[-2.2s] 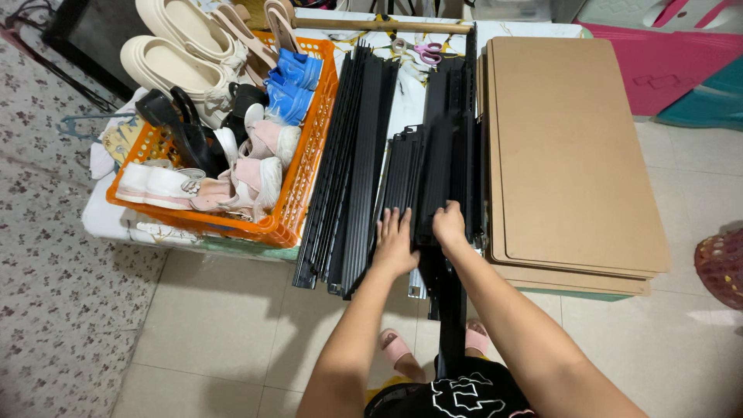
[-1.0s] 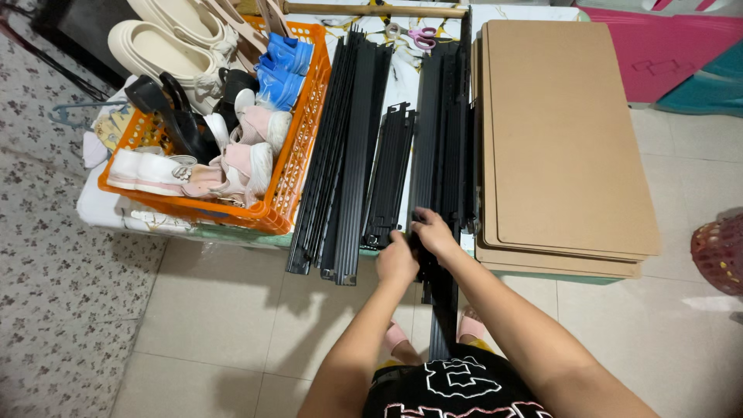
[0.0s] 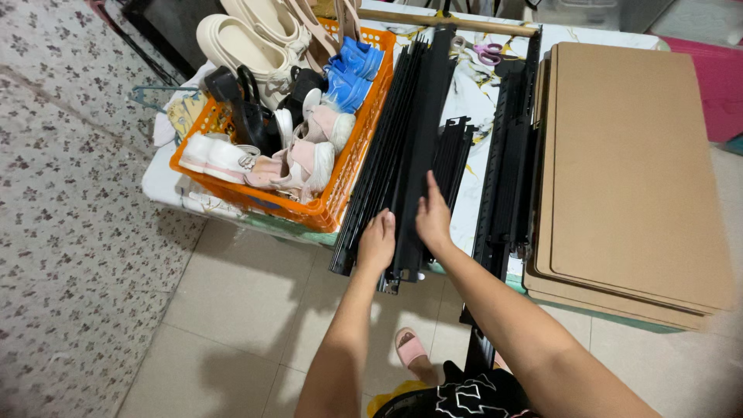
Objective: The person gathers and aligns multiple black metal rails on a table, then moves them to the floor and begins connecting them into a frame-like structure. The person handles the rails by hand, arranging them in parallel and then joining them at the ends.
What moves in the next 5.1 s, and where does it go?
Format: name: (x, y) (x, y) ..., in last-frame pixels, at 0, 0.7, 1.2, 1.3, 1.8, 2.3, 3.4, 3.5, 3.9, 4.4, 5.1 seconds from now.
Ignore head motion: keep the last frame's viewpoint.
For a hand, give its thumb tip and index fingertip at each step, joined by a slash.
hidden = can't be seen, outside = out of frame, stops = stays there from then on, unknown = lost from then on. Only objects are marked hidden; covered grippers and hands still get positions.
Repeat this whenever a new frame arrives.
long black ribbed rail bundle: (424, 151) (430, 165) (437, 167) (438, 169) (426, 167) (418, 171) stops
short black rail bundle: (511, 183) (511, 183) (511, 183) (511, 183) (511, 183) (507, 183) (504, 157) (484, 170) (468, 188) (464, 200) (464, 200)
left hand: (389, 215)/(386, 209) (411, 228)/(411, 202) (420, 233)/(404, 206) (422, 232)/(410, 205) (411, 233)/(411, 204) (504, 242)/(500, 210) (439, 244)/(437, 217) (435, 238)/(433, 213) (449, 214)/(447, 213) (504, 243)/(507, 227) (508, 249)/(484, 237)
right hand: (420, 201)/(431, 174) (441, 221)/(450, 191) (450, 225)/(458, 192) (451, 223)/(459, 191) (449, 224)/(452, 196) (518, 228)/(528, 204) (515, 201)/(522, 163) (498, 202)/(508, 166) (460, 214)/(472, 186) (504, 233)/(523, 208) (524, 230)/(529, 216)

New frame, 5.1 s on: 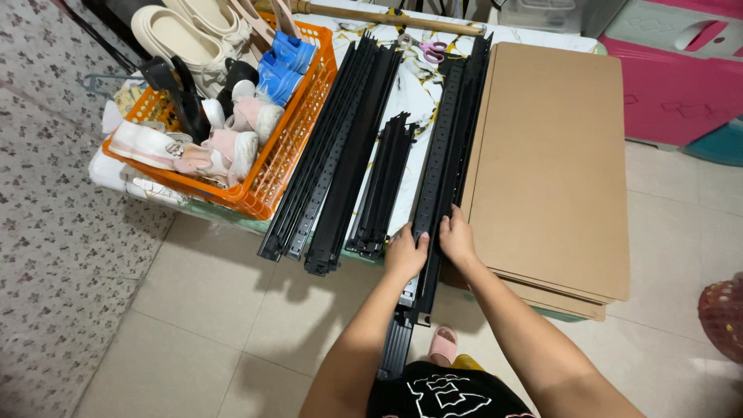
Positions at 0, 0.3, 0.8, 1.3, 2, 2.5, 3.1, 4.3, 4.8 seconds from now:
long black flat rail: (455, 180) (454, 181) (459, 176) (459, 181) (360, 165) (356, 157) stops
left hand: (426, 234)/(408, 223) (436, 233)/(409, 216) (418, 243)/(400, 212) (424, 246)/(416, 225) (341, 207)/(340, 198) (345, 199)/(336, 176) (340, 192)/(336, 175) (414, 247)/(411, 215) (413, 257)/(412, 235)
right hand: (445, 216)/(452, 203) (444, 217)/(452, 205) (452, 211)/(463, 196) (462, 209)/(470, 193) (361, 179)/(371, 163) (346, 199)/(365, 164) (348, 196)/(364, 169) (432, 211)/(439, 197) (424, 234)/(433, 218)

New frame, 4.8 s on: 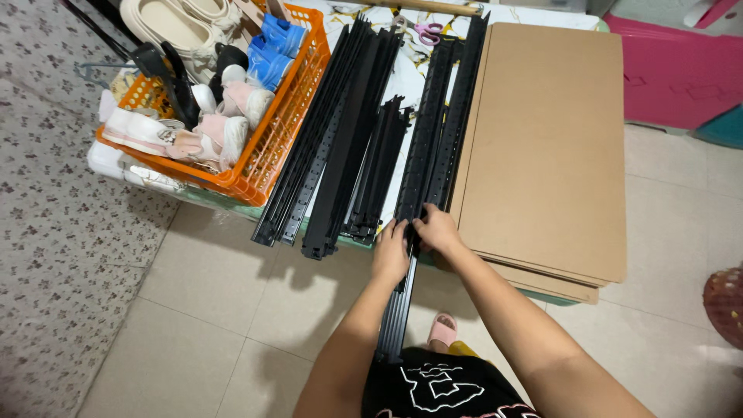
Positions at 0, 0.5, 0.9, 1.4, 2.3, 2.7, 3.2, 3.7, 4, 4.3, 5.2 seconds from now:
long black flat rail: (346, 144) (346, 144) (346, 144) (346, 144) (346, 144) (347, 134) (363, 143) hidden hidden hidden hidden
black perforated angle post: (418, 157) (419, 160) (423, 161) (422, 160) (409, 109) (390, 99) (386, 106) (360, 132) (353, 129) (361, 131) (342, 130)
left hand: (405, 243)/(404, 221) (405, 247)/(392, 230) (406, 249)/(396, 236) (412, 250)/(410, 241) (381, 214)/(375, 202) (347, 183)/(340, 159) (369, 192)/(364, 167) (332, 174)/(334, 168) (324, 173)/(330, 171) (334, 177)/(346, 180) (319, 164)/(320, 161)
right hand: (416, 221)/(425, 205) (416, 224)/(432, 197) (417, 222)/(428, 200) (411, 212)/(430, 202) (394, 157)/(397, 153) (383, 144)/(397, 134) (382, 146)/(390, 138) (352, 149)/(363, 147) (347, 148)/(358, 145) (353, 147)/(361, 146) (340, 147)/(353, 153)

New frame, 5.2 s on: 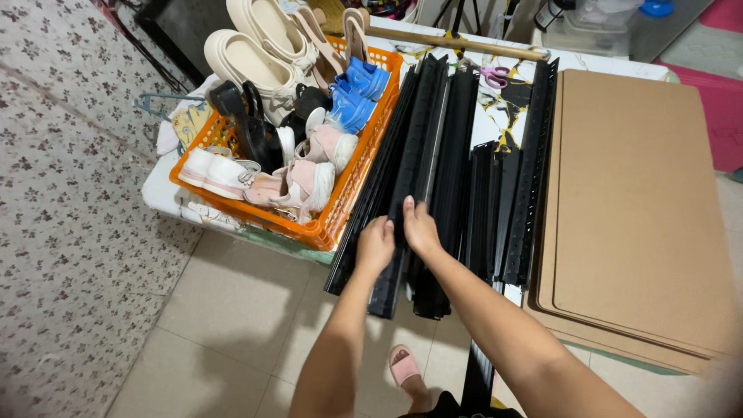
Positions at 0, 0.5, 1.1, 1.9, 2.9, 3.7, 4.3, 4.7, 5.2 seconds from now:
black perforated angle post: (409, 183) (406, 193) (402, 205) (402, 205) (402, 205) hidden hidden hidden hidden
black perforated angle post: (529, 172) (529, 172) (529, 172) (522, 181) (534, 153) (400, 197) stops
long black ribbed rail: (496, 267) (496, 267) (496, 267) (496, 267) (496, 267) (496, 267) (489, 289) (482, 294) (506, 274)
left hand: (389, 221)/(387, 216) (383, 237)/(380, 228) (477, 252)/(479, 234) (499, 294)/(494, 272) (511, 239)/(499, 224) (425, 257)/(418, 240) (480, 312)/(472, 309) (462, 321)/(460, 319) (487, 308)/(493, 301)
right hand: (410, 202)/(417, 206) (425, 200)/(426, 200) (495, 227)/(493, 218) (525, 256)/(534, 252) (521, 250)/(522, 252) (457, 267)/(456, 265) (490, 307)/(508, 327) (484, 318)/(506, 337) (509, 305)/(519, 308)

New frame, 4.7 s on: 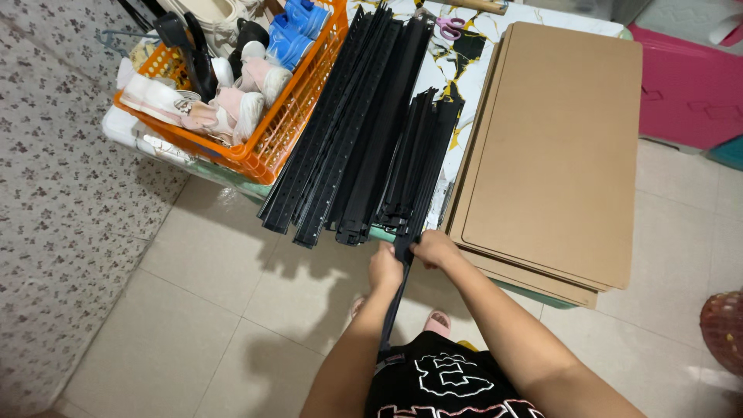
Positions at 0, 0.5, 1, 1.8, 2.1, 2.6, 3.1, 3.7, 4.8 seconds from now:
long black ribbed rail: (412, 226) (432, 207) (398, 148) (373, 128) (373, 128) (373, 128) (373, 128) hidden hidden
black perforated angle post: hidden hidden hidden hidden hidden (329, 133) (331, 132) (344, 118) (344, 124)
left hand: (391, 249)/(390, 248) (415, 239)/(422, 233) (383, 192)/(380, 181) (370, 170)/(362, 152) (398, 178)/(395, 159) (349, 229)/(344, 211) (273, 217)/(265, 208) (303, 235)/(292, 233) (307, 230)/(310, 229)
right hand: (408, 245)/(426, 262) (422, 228)/(435, 235) (402, 177)/(412, 176) (403, 182)/(403, 180) (403, 176)/(402, 175) (350, 206)/(347, 208) (318, 201)/(319, 201) (333, 167)/(336, 167) (329, 179)/(347, 181)

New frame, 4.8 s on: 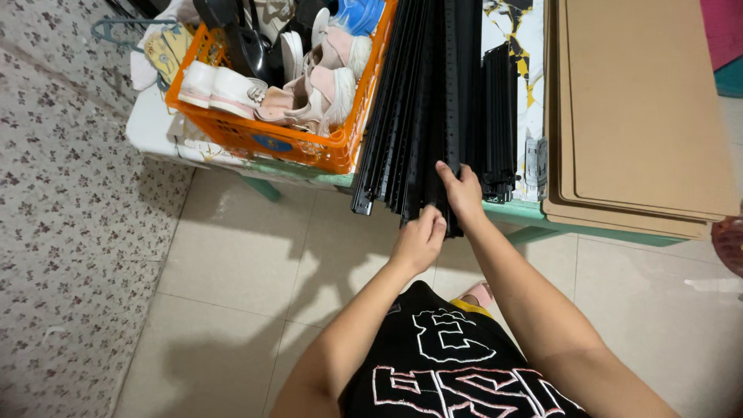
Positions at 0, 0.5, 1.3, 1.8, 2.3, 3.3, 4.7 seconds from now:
black perforated angle post: (452, 99) (456, 105) (443, 104) (440, 102) (470, 86) (696, 122) (663, 105)
black perforated angle post: hidden (381, 105) (394, 103) (404, 101) (424, 73) (654, 114) (650, 106)
left hand: (441, 219)/(438, 219) (374, 202)/(378, 207) (393, 191)/(389, 191) (398, 166)/(385, 155) (417, 194)/(404, 175) (647, 183)/(626, 201) (520, 169)/(515, 163)
right hand: (438, 162)/(452, 162) (445, 163)/(449, 154) (440, 175)/(449, 162) (435, 175)/(445, 161) (454, 165)/(465, 148) (674, 185)/(663, 181) (525, 145)/(520, 145)

